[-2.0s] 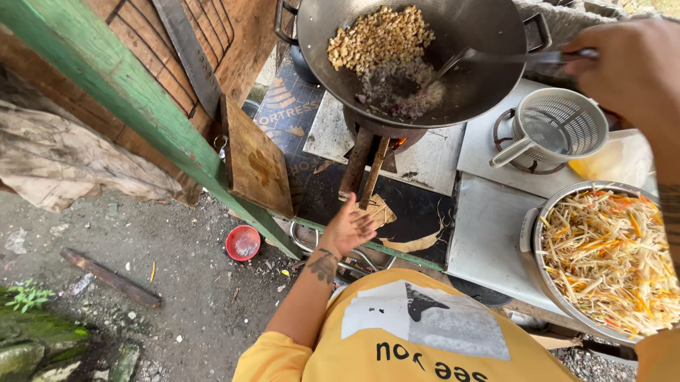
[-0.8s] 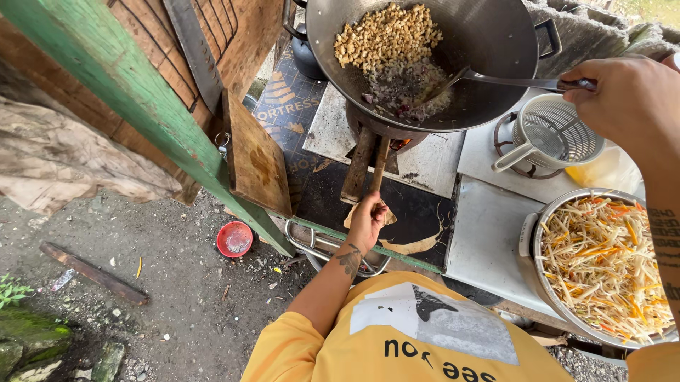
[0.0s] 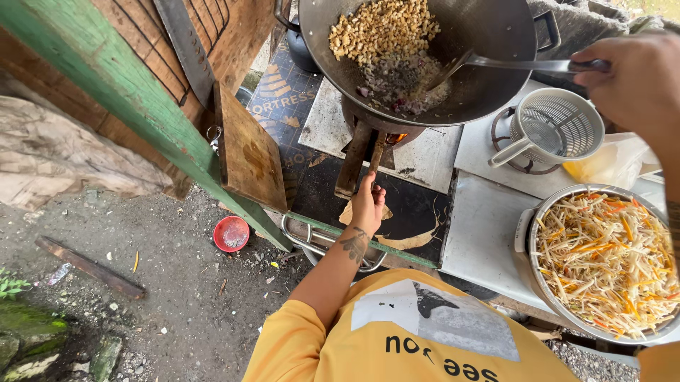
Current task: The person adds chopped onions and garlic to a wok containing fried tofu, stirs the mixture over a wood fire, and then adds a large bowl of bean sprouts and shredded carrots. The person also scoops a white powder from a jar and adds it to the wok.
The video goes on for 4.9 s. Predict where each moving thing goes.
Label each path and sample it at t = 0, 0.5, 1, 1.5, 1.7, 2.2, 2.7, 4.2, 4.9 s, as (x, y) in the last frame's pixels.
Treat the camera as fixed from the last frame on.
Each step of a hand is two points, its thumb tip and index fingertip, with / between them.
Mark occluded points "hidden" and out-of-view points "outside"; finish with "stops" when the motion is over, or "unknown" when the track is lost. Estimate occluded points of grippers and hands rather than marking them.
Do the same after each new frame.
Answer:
metal spatula with wooden handle: (523, 66) (536, 42) (548, 34) (523, 54) (531, 58) (521, 81) (531, 88) stops
dark firewood plank: (353, 159) (353, 159) (353, 159) (353, 159) (353, 159) (355, 149) (358, 149) (348, 145) (349, 144)
left hand: (371, 173)/(375, 179) (371, 173)/(375, 180) (365, 171)/(367, 184) (364, 174)/(370, 179) (367, 175)/(364, 194) (343, 167)/(340, 168) (345, 167)/(346, 173) (334, 163)/(339, 164) (333, 163)/(338, 163)
right hand: (577, 76)/(579, 60) (596, 51)/(596, 36) (601, 50)/(603, 36) (575, 79)/(579, 53) (580, 78)/(589, 56) (575, 108)/(588, 82) (390, 171)/(398, 180) (357, 179)/(372, 178) (362, 184)/(380, 181)

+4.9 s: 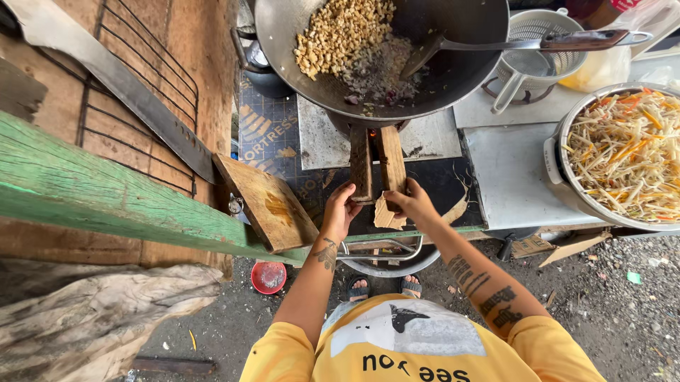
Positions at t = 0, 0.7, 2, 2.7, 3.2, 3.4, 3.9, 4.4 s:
metal spatula with wooden handle: (510, 46) (510, 46) (510, 46) (510, 46) (510, 46) (510, 46) (499, 21) (424, 36)
light split firewood stick: (393, 164) (395, 165) (390, 165) (387, 161) (386, 159) stops
left hand: (351, 187)/(353, 183) (355, 188)/(355, 180) (356, 187)/(354, 179) (359, 183)/(354, 176) (356, 182)/(353, 178) (340, 196)/(341, 193) (339, 217)/(336, 215) (365, 181)/(345, 171)
right hand: (387, 195)/(399, 183) (390, 194)/(404, 176) (385, 197)/(400, 175) (380, 179)/(385, 177) (382, 175)/(384, 173) (471, 138)/(467, 140) (557, 36)/outside (488, 34)/(471, 12)

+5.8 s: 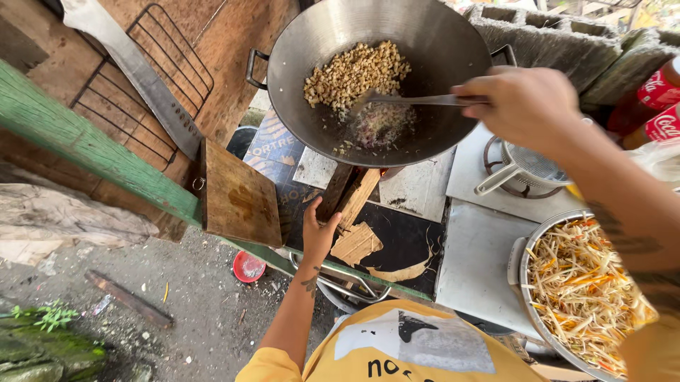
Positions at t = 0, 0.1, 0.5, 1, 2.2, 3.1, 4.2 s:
metal spatula with wooden handle: (427, 100) (412, 106) (476, 116) (478, 100) (502, 70) (423, 97) (434, 95)
left hand: (339, 215)/(321, 198) (339, 214)/(320, 197) (338, 213)/(317, 195) (336, 222)/(329, 212) stops
right hand: (466, 111)/(462, 96) (445, 115)/(436, 101) (516, 127)/(517, 109) (528, 116)/(526, 92) (546, 83)/(544, 63) (468, 107)/(464, 88) (482, 103)/(478, 86)

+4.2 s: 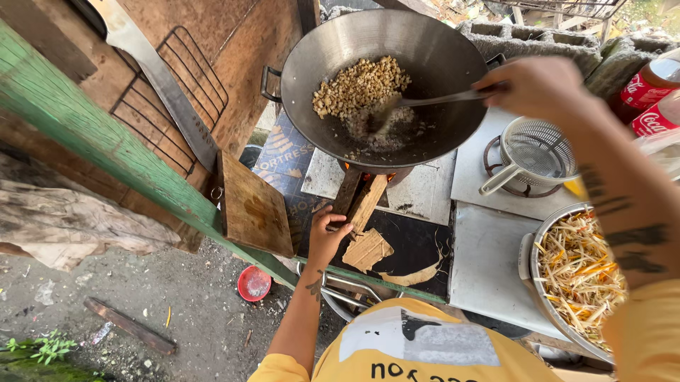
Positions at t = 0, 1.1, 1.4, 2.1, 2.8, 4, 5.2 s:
metal spatula with wooden handle: (446, 99) (464, 100) (445, 127) (394, 82) (381, 106) (474, 82) (429, 97)
right hand: (492, 103)/(487, 88) (507, 109)/(509, 91) (487, 130)/(485, 122) (440, 66)/(419, 65) (417, 86)/(414, 83) (525, 80)/(521, 68) (466, 103)/(463, 92)

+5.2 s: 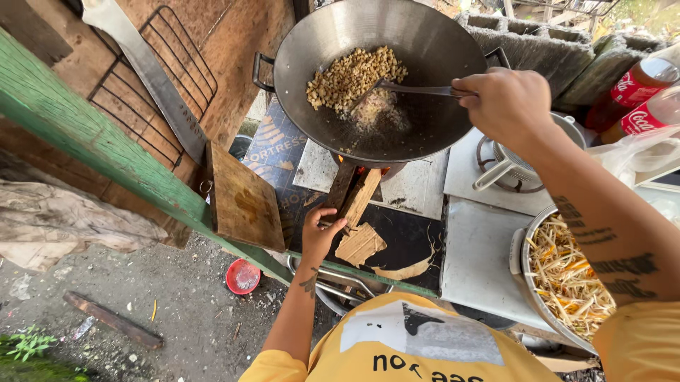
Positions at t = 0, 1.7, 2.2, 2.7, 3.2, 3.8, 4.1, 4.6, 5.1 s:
metal spatula with wooden handle: (425, 90) (385, 23) (401, 67) (462, 75) (337, 48) (421, 61) (478, 128) (499, 74) (449, 115)
right hand: (463, 97)/(460, 86) (421, 30)/(417, 23) (449, 60)/(443, 53) (505, 74)/(500, 69) (367, 48)/(344, 38) (464, 47)/(459, 37) (533, 136)/(520, 128) (552, 68)/(543, 59) (511, 119)/(506, 111)

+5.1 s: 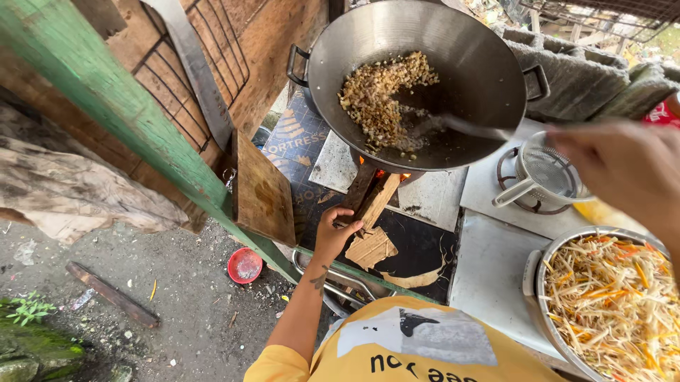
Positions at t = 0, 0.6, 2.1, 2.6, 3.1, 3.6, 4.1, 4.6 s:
metal spatula with wooden handle: (489, 132) (442, 85) (518, 83) (470, 75) (443, 42) (553, 107) (435, 57) (486, 128)
right hand: (556, 144)/(550, 135) (519, 60)/(488, 62) (570, 99)/(559, 84) (510, 82)/(506, 76) (480, 47)/(479, 41) (583, 99)/(564, 93) (454, 66)/(453, 62) (551, 131)/(525, 121)

